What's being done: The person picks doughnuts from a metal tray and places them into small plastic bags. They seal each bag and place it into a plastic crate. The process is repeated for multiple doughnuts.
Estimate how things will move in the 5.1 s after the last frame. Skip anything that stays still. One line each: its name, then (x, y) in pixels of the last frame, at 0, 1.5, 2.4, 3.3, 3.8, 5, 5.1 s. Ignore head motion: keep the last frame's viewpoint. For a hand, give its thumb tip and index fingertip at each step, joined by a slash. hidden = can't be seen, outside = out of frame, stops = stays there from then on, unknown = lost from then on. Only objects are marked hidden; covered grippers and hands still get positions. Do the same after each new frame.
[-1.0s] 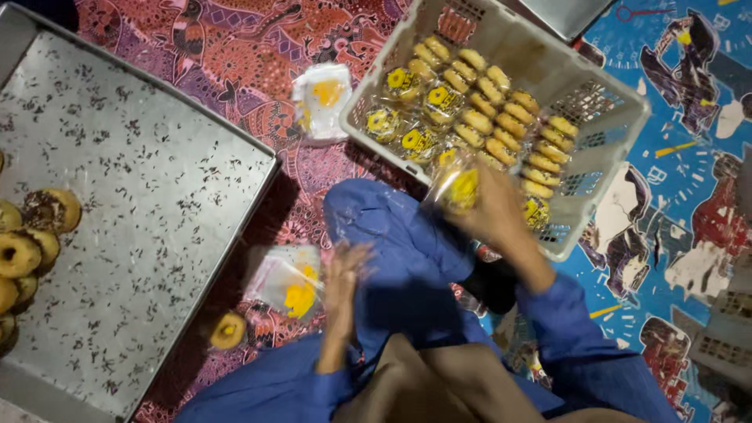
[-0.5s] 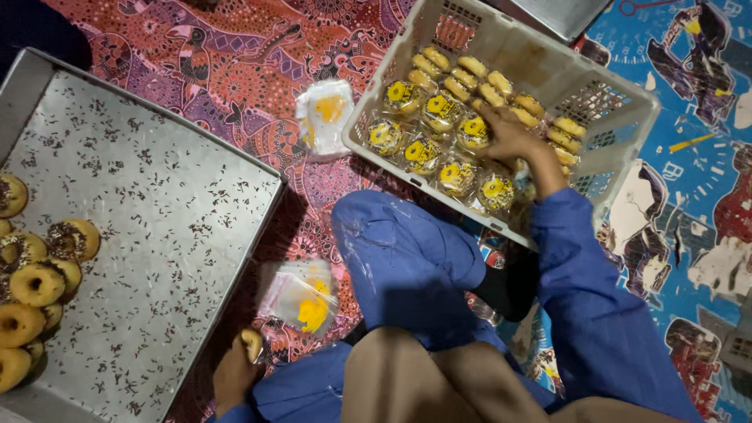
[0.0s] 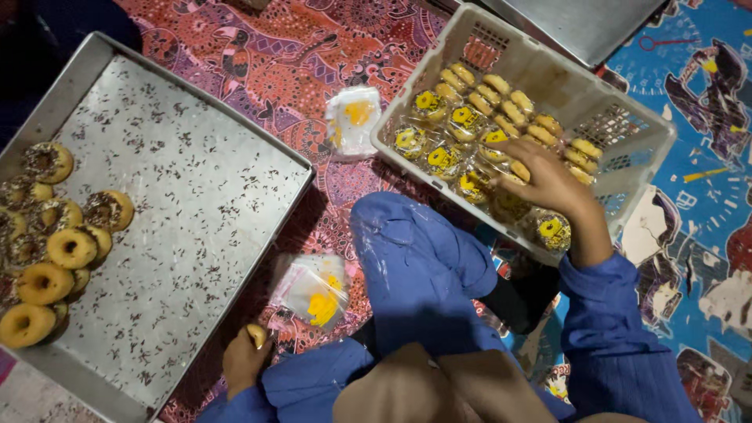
bagged doughnut with yellow label: (496, 142) (480, 140) stops
bagged doughnut with yellow label: (255, 337) (436, 250) (442, 275) (506, 156) stops
clear plastic bag with yellow label: hidden hidden hidden (286, 304) (287, 313) outside outside
chocolate sprinkle doughnut: (72, 248) (72, 248) (72, 248) (72, 248) (72, 248) (108, 240) (155, 247)
chocolate sprinkle doughnut: (98, 242) (98, 242) (98, 242) (98, 242) (98, 242) (67, 277) (104, 293)
left hand: (274, 337)/(249, 333) (396, 241)/(440, 206) (396, 225)/(461, 237) (279, 349)/(273, 343) (266, 326)/(242, 332) outside outside
right hand: (495, 184)/(493, 147) (434, 280)/(434, 221) (454, 274)/(438, 256) (353, 266)/(354, 257) (285, 311)/(283, 307) (96, 279)/(81, 266) (132, 283)/(124, 270)

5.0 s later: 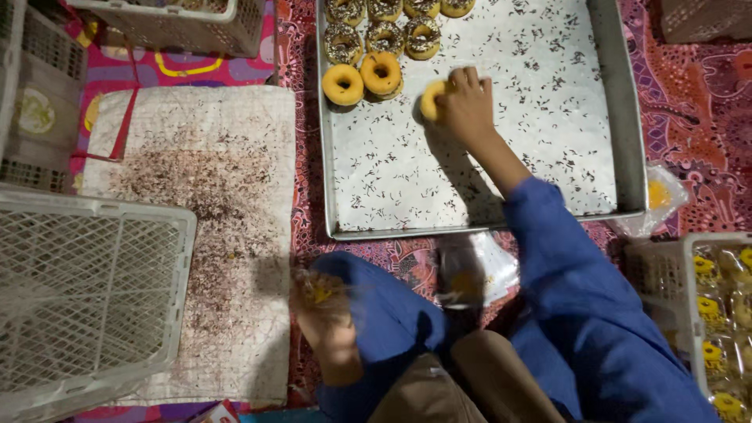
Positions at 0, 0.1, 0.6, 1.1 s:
clear plastic bag with yellow label: (324, 294) (327, 296) (374, 267) (440, 308)
chocolate sprinkle doughnut: (436, 100) (454, 138) (490, 188) (448, 308)
chocolate sprinkle doughnut: (442, 108) (460, 147) (516, 252) (516, 252)
left hand: (299, 284)/(315, 281) (300, 285)/(315, 284) (343, 266)/(360, 247) (398, 292)/(410, 262)
right hand: (433, 123)/(438, 105) (452, 152)/(460, 139) (481, 235)/(512, 190) (477, 339)/(528, 305)

